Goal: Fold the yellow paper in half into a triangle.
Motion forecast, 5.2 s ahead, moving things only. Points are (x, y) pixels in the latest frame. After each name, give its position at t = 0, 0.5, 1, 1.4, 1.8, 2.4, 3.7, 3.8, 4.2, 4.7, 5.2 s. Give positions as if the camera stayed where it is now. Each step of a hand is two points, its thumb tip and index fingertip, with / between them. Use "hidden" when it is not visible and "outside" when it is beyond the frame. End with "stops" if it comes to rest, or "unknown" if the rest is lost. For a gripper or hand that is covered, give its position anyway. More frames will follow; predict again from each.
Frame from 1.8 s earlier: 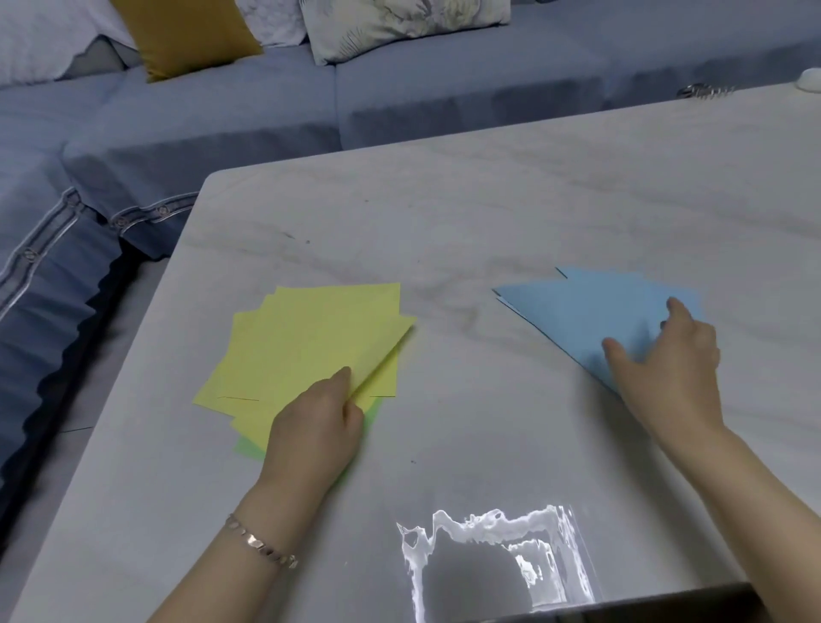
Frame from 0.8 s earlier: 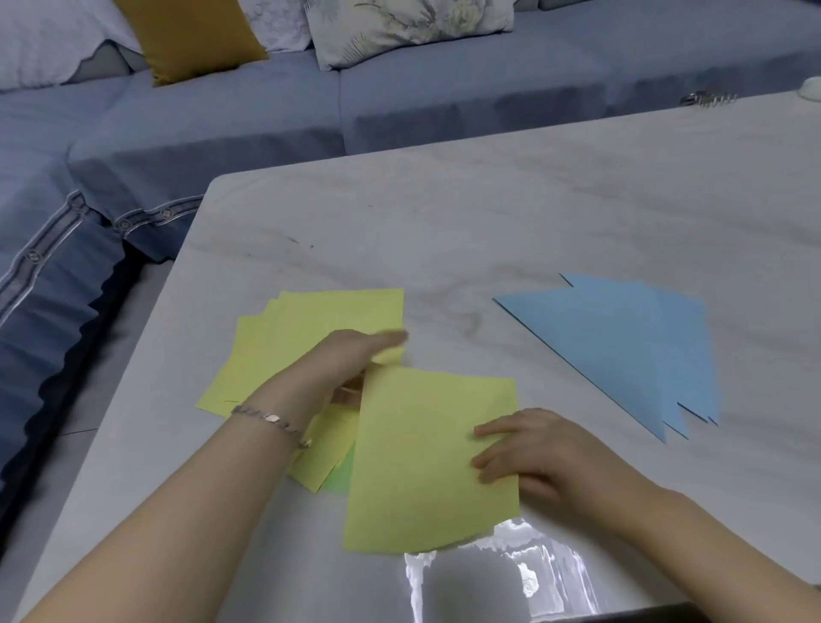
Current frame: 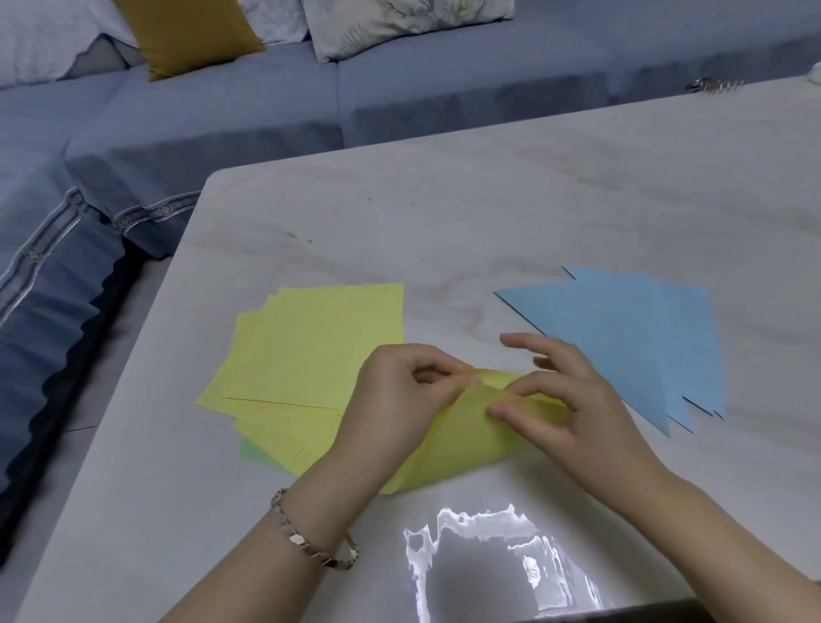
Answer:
large yellow paper: (464, 430) (492, 441) (499, 450) (503, 450) (521, 446) (489, 389) (501, 399) (501, 399) (506, 399) (501, 397) (637, 291)
left hand: (474, 376)/(481, 378) (484, 393)/(480, 372) (479, 385)/(490, 376) (484, 387)/(493, 362) (489, 372)/(503, 351) (505, 426)/(506, 407) (418, 430)/(389, 413) (418, 431)/(388, 414) (417, 433)/(389, 413) (418, 439)/(398, 423) (391, 382)/(365, 338)
right hand: (491, 405)/(491, 397) (487, 389)/(502, 383) (490, 376)/(493, 373) (495, 378)/(495, 363) (494, 353)/(498, 359) (502, 333)/(499, 340) (463, 452)/(468, 435) (497, 454)/(501, 438) (615, 461)/(617, 466) (508, 404)/(545, 378) (618, 338)/(672, 281)

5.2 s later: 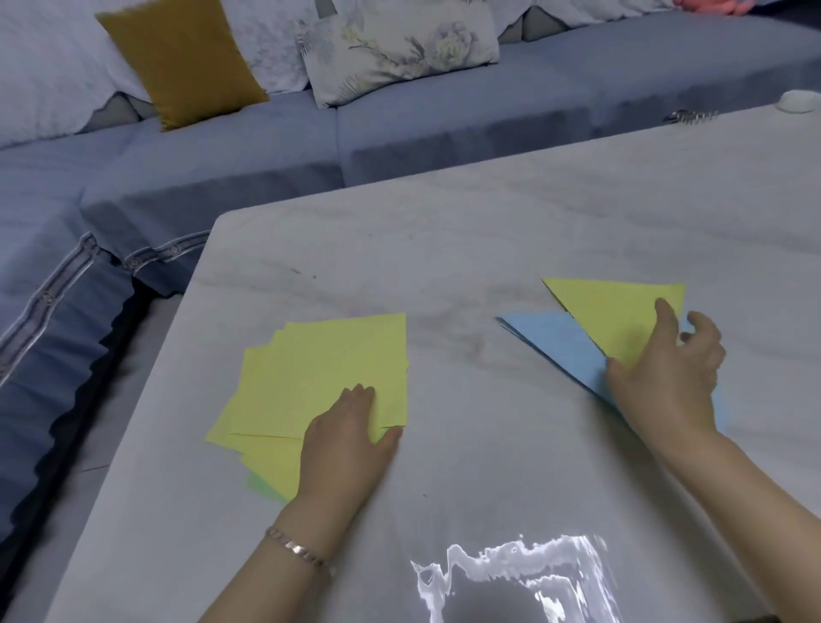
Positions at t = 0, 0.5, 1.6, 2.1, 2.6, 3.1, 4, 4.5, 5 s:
large yellow paper: (330, 374) (344, 371) (446, 395) (480, 412) (495, 392) (493, 452) (502, 432) stops
left hand: (396, 412)/(370, 370) (374, 393)/(379, 385) (344, 337)/(391, 377) (448, 375)/(458, 376) (408, 391)/(412, 387) (507, 384)/(497, 364) (489, 377)/(494, 364) (490, 378)/(500, 367) (468, 377)/(464, 358)
right hand: (616, 361)/(663, 304) (487, 417)/(473, 409) (513, 379)/(499, 372) (500, 424)/(493, 428) (520, 350)/(527, 357) (481, 387)/(493, 396) (497, 374)/(498, 365) (499, 372)/(495, 347) (480, 360)/(477, 369)

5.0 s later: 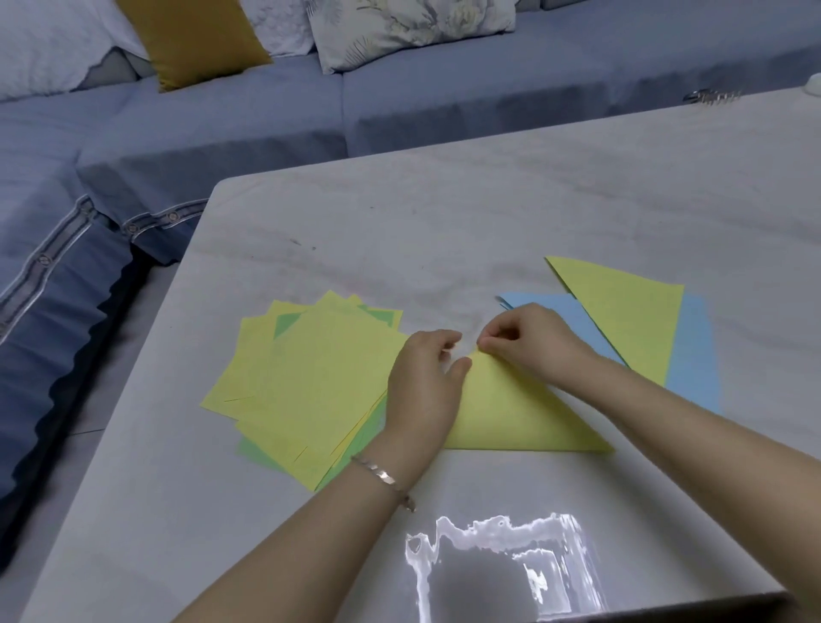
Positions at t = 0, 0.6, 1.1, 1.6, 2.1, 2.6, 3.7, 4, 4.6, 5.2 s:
large yellow paper: (499, 409) (474, 394) (474, 399) (492, 398) (492, 399) (493, 383) (607, 319) stops
large yellow paper: (325, 382) (325, 382) (325, 382) (325, 382) (325, 382) (322, 364) (427, 416) (421, 440) (444, 417) (480, 435)
left hand: (465, 354)/(462, 336) (487, 456)/(491, 444) (394, 425)/(385, 427) (395, 426)/(382, 436) (395, 430)/(387, 447) (383, 396)/(359, 353) (391, 373)/(386, 368) (415, 387)/(370, 348) (433, 378)/(431, 408) (476, 384)/(475, 362)
right hand: (478, 337)/(475, 347) (488, 336)/(481, 344) (495, 350)/(485, 328) (506, 473)/(501, 454) (572, 407)/(578, 409) (521, 410)/(550, 411) (497, 428)/(482, 435) (475, 464)/(471, 464) (462, 426)/(471, 428) (481, 405)/(498, 394)

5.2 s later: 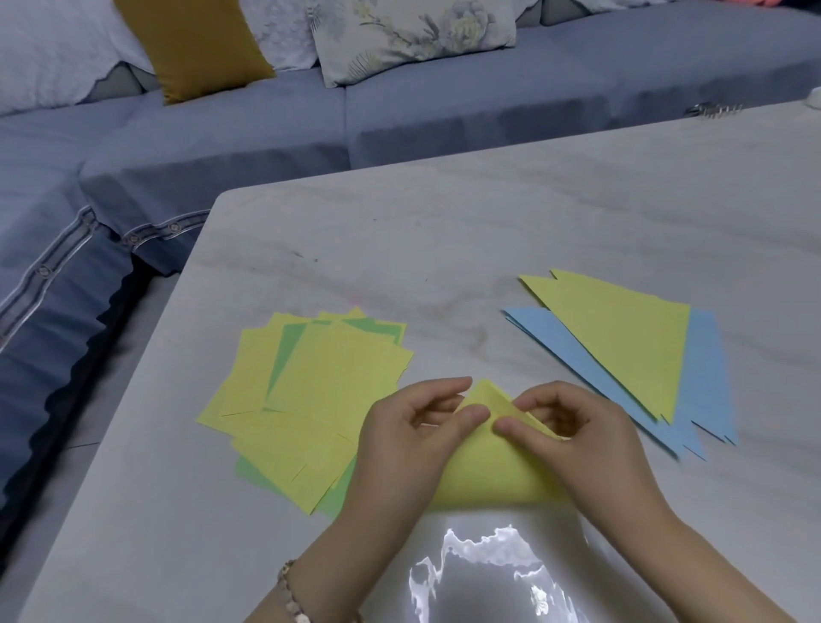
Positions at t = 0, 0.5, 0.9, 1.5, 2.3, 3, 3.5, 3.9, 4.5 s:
large yellow paper: (491, 462) (499, 479) (502, 483) (507, 420) (483, 425) (498, 428) (506, 430) (502, 425) (611, 341)
left hand: (483, 405)/(483, 382) (487, 415)/(497, 391) (487, 417)/(496, 397) (509, 420)/(506, 408) (429, 463)/(430, 449) (390, 449)/(380, 452) (390, 450)/(381, 448) (389, 453)/(384, 463) (361, 400)/(347, 378)
right hand: (489, 426)/(507, 415) (495, 416)/(494, 402) (498, 419)/(498, 407) (494, 348)/(489, 358) (500, 355)/(493, 363) (479, 474)/(479, 461) (626, 499)/(631, 513) (511, 440)/(548, 402) (600, 359)/(656, 320)

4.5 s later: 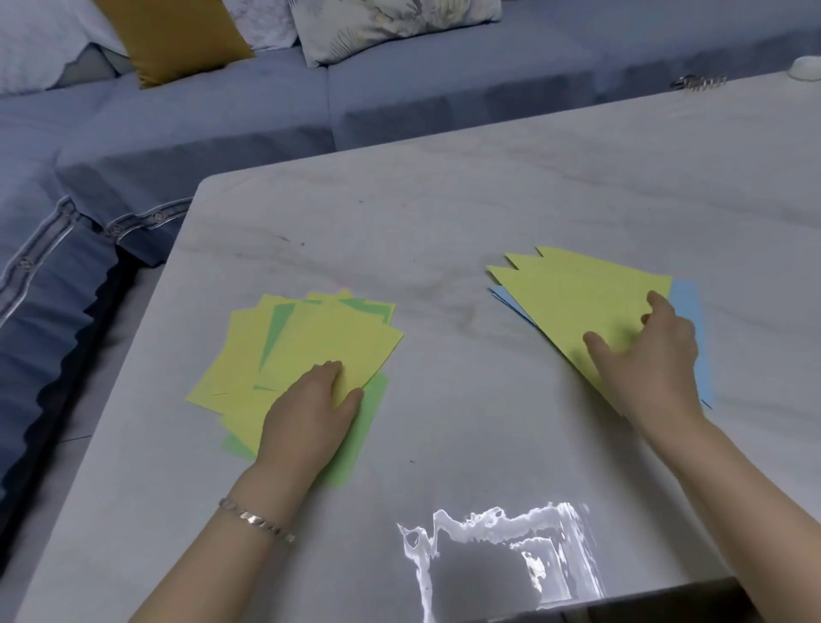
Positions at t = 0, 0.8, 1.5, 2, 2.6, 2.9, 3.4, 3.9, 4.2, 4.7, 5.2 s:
large yellow paper: (593, 312) (561, 324) stops
small yellow paper: (331, 349) (432, 426) (423, 454) (454, 422) (479, 448) (480, 452) (484, 458) (477, 423) (459, 391) (460, 397) (464, 399)
left hand: (352, 379)/(338, 358) (364, 369)/(372, 376) (446, 417)/(434, 412) (450, 390)/(449, 416) (470, 414)/(471, 391) (469, 412)/(476, 392) (467, 421)/(475, 396) (456, 389)/(461, 359) (487, 440)/(487, 418) (473, 451)/(467, 425) (393, 424)/(392, 423)
right hand: (584, 331)/(638, 291) (491, 423)/(469, 431) (471, 434)/(466, 439) (470, 422)/(468, 413) (479, 407)/(484, 390) (479, 408)/(478, 394) (482, 416)/(476, 395) (464, 366)/(464, 371) (468, 351)/(461, 357) (471, 354)/(465, 359) (474, 356)/(465, 361)

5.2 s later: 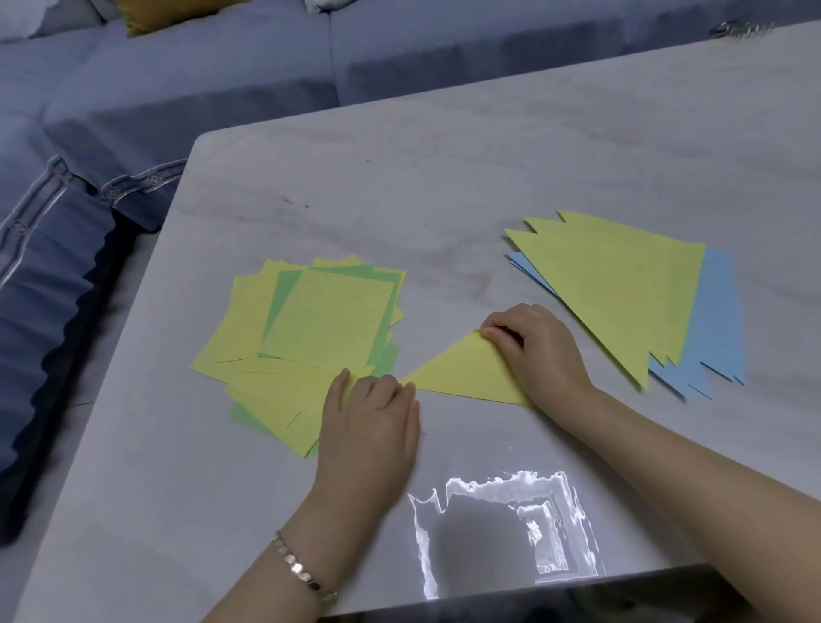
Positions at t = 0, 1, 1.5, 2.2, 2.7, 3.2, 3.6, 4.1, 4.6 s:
small yellow paper: (481, 371) (488, 368) (488, 374) (513, 337) (630, 285) stops
small yellow paper: (328, 319) (328, 319) (328, 319) (329, 314) (354, 309) (461, 370) (458, 407) (486, 408) (509, 418)
left hand: (405, 396)/(403, 395) (466, 410)/(463, 390) (464, 419)/(464, 392) (374, 351)/(320, 308) (349, 349)/(364, 342) (405, 355)/(420, 345) (419, 382)/(433, 355) (464, 384)/(493, 376) (480, 379)/(489, 358)
right hand: (489, 326)/(480, 331) (542, 412)/(504, 400) (604, 422)/(581, 425) (519, 370)/(544, 367) (540, 352)/(534, 300) (493, 401)/(487, 405) (491, 445)/(481, 439) (484, 384)/(489, 384) (497, 369)/(507, 345)

